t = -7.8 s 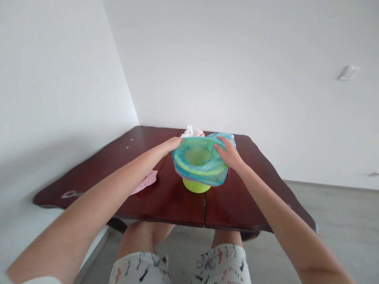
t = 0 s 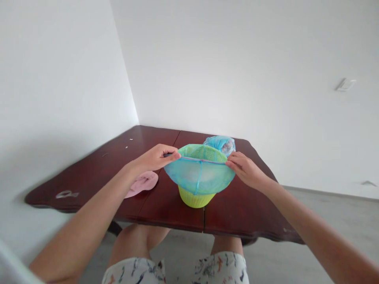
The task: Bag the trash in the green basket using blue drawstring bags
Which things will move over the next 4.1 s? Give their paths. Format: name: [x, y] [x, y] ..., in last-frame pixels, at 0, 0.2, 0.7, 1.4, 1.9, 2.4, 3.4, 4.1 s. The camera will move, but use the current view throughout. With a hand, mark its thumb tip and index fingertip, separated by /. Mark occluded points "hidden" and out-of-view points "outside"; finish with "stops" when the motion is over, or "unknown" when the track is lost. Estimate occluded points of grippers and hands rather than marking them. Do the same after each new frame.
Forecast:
blue drawstring bag with red string: [200, 171] [201, 164] [202, 151] [195, 192] [191, 186] [190, 189] [204, 183] [218, 183]
left hand: [182, 155]/[169, 162] [183, 133]/[172, 145] [189, 107]/[175, 120] [153, 184]/[155, 176] [163, 175]/[151, 180] [157, 175]/[158, 174] [136, 148]/[149, 165] [161, 133]/[158, 154]
right hand: [226, 162]/[233, 171] [220, 147]/[232, 156] [230, 116]/[235, 129] [253, 204]/[247, 197] [231, 178]/[233, 182] [249, 182]/[249, 188] [272, 187]/[267, 197] [274, 171]/[260, 144]

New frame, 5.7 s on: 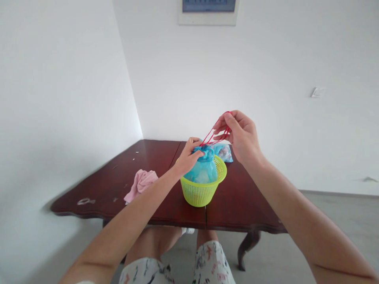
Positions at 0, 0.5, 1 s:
blue drawstring bag with red string: [202, 164] [201, 161] [200, 172]
left hand: [205, 152]/[209, 148] [192, 125]/[192, 137] [228, 157]/[219, 156]
right hand: [225, 108]/[222, 120] [221, 106]/[219, 124] [199, 133]/[206, 143]

